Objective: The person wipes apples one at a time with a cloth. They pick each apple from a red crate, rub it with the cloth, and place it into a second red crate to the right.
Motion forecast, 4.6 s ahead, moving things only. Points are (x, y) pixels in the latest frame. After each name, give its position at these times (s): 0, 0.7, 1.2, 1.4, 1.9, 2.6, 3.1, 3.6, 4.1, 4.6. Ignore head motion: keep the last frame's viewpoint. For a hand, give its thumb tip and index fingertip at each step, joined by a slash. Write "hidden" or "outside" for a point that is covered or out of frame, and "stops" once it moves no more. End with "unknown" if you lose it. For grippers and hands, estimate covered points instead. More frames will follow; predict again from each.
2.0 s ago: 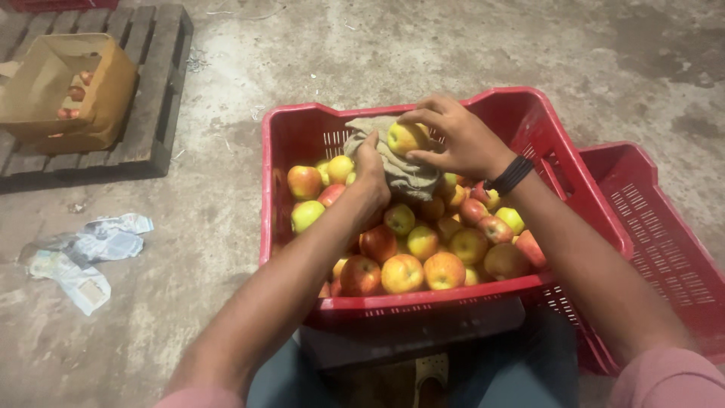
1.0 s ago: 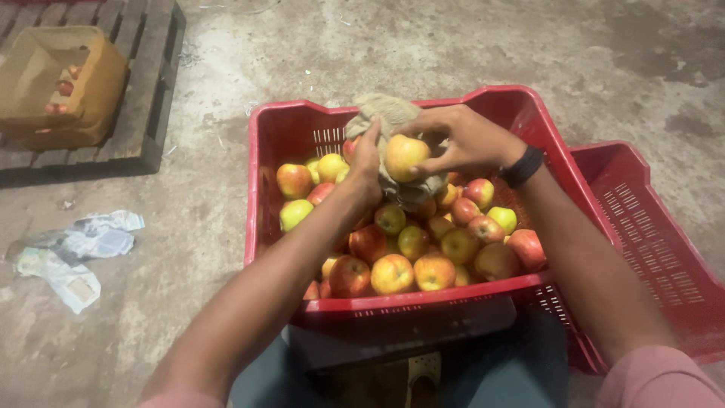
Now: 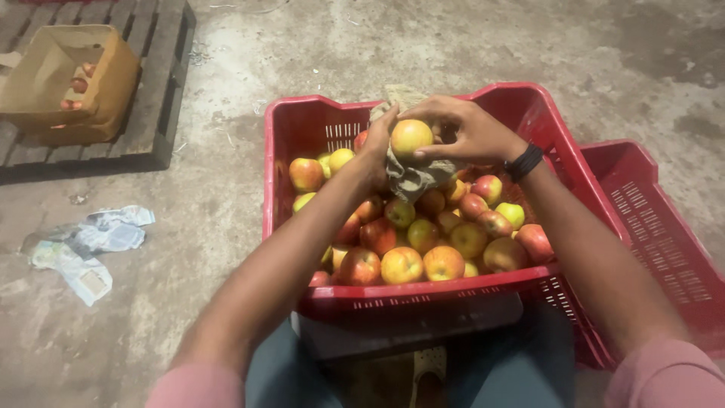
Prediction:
yellow apple with orange blush: (411, 139) (420, 109) (425, 103) (413, 137) (412, 141) (419, 131) (423, 120) (427, 118) (427, 113) (426, 127)
right hand: (419, 158)/(403, 118) (428, 132)/(421, 87) (430, 128)/(433, 79) (422, 154)/(406, 109) (419, 154)/(405, 114) (422, 150)/(413, 111) (426, 143)/(416, 97) (424, 143)/(419, 96) (428, 132)/(432, 89) (434, 151)/(418, 99)

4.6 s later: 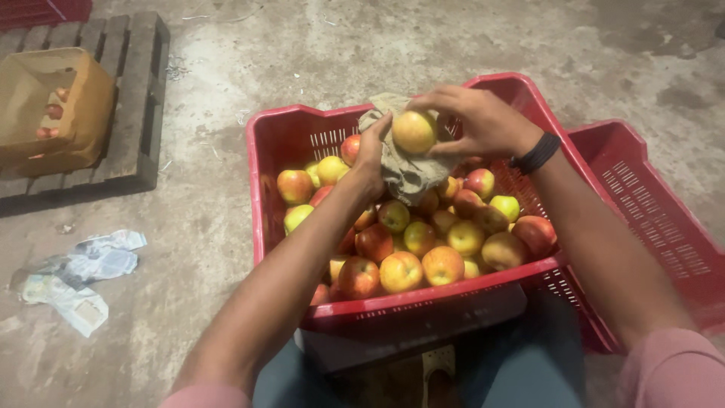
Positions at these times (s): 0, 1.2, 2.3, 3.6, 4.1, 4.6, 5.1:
yellow apple with orange blush: (415, 131) (420, 146) (419, 137) (417, 117) stops
right hand: (425, 155)/(404, 103) (423, 170)/(402, 129) (415, 159)/(399, 117) (407, 132)/(414, 91) (412, 140)/(406, 96) (421, 142)/(406, 94) (413, 150)/(396, 103)

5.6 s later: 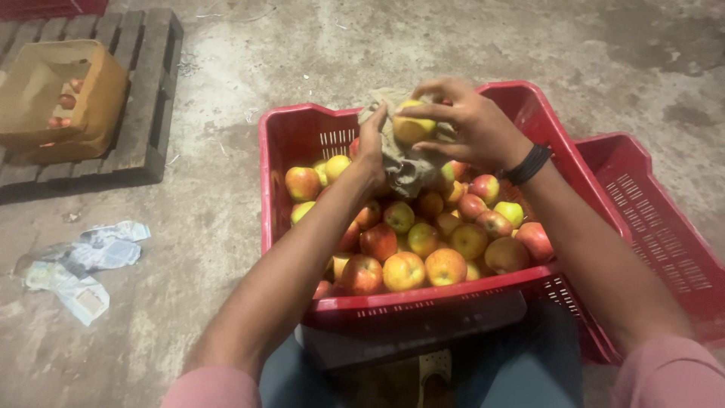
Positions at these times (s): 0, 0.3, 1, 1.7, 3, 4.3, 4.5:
beige wiping cloth: (404, 155) (405, 155) (410, 157) (408, 158) (407, 155) (407, 125) (404, 126)
yellow apple with orange blush: (413, 124) (413, 140) (416, 125) (408, 140) (410, 127) hidden hidden
left hand: (383, 103)/(425, 113) (377, 102)/(420, 115) (381, 99)/(424, 108) (382, 101)/(426, 113) (384, 92)/(432, 112) (375, 89)/(401, 85) (374, 91)/(400, 89)
right hand: (415, 153)/(400, 114) (416, 165)/(401, 116) (415, 153)/(408, 102) (416, 160)/(403, 115) (412, 144)/(409, 104) (452, 162)/(441, 143) (437, 177)/(440, 171)

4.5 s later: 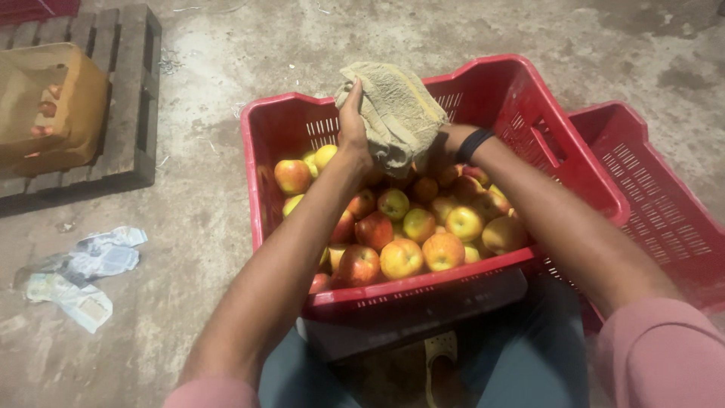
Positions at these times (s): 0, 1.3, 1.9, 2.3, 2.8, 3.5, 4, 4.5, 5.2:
beige wiping cloth: (391, 113) (386, 132) (393, 137) (395, 140) (396, 137) (393, 133) (390, 138) (398, 141) (404, 137)
green apple with pink blush: hidden (394, 99) (411, 110) (402, 112) (405, 128) (402, 103) (404, 107) (408, 117) (418, 87)
left hand: (357, 80)/(384, 75) (357, 91)/(399, 96) (370, 93)/(407, 98) (366, 91)/(405, 100) (376, 93)/(414, 109) (365, 96)/(406, 101) (371, 96)/(410, 103) (378, 91)/(421, 108) (381, 91)/(420, 97)
right hand: (429, 163)/(432, 157) (407, 122)/(395, 79) (405, 130)/(394, 87) (401, 86)/(404, 72) (395, 108)/(419, 116) (410, 114)/(403, 78) (401, 132)/(396, 80) (411, 135)/(395, 98) (398, 114)/(415, 58)

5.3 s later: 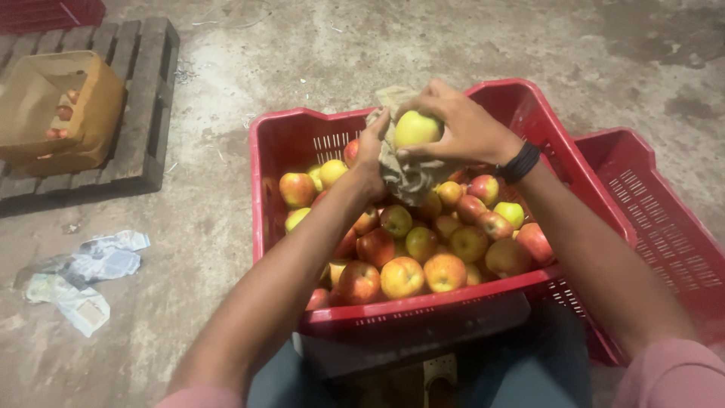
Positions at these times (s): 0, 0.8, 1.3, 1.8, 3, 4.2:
green apple with pink blush: (418, 133) (411, 112) (417, 115) (408, 135) (409, 110) (408, 142)
right hand: (404, 154)/(404, 105) (409, 136)/(407, 85) (416, 147)/(405, 89) (413, 152)/(395, 105) (419, 133)/(401, 84) (413, 161)/(400, 121)

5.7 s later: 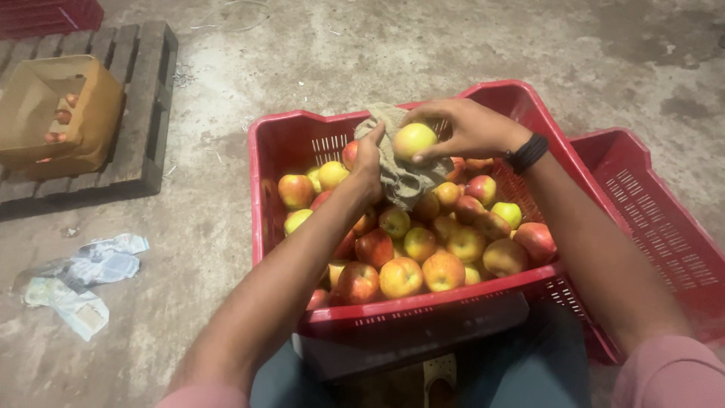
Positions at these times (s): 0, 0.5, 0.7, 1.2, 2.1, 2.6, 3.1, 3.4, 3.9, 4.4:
green apple with pink blush: (415, 143) (399, 145) (404, 121) (409, 122) (407, 124) (409, 133) (406, 126) (401, 136) (408, 135) (400, 141)
left hand: (382, 120)/(416, 133) (378, 117)/(418, 127) (380, 117)/(416, 118) (380, 116)/(416, 119) (380, 116)/(417, 120) (379, 115)/(417, 123) (380, 108)/(414, 119) (379, 113)/(413, 120) (379, 114)/(414, 121) (382, 115)/(417, 126)
right hand: (418, 162)/(405, 127) (408, 165)/(391, 123) (400, 144)/(395, 96) (410, 142)/(396, 100) (404, 147)/(397, 99) (404, 154)/(399, 112) (411, 153)/(399, 105) (411, 157)/(398, 97) (404, 152)/(397, 102) (404, 164)/(390, 88)

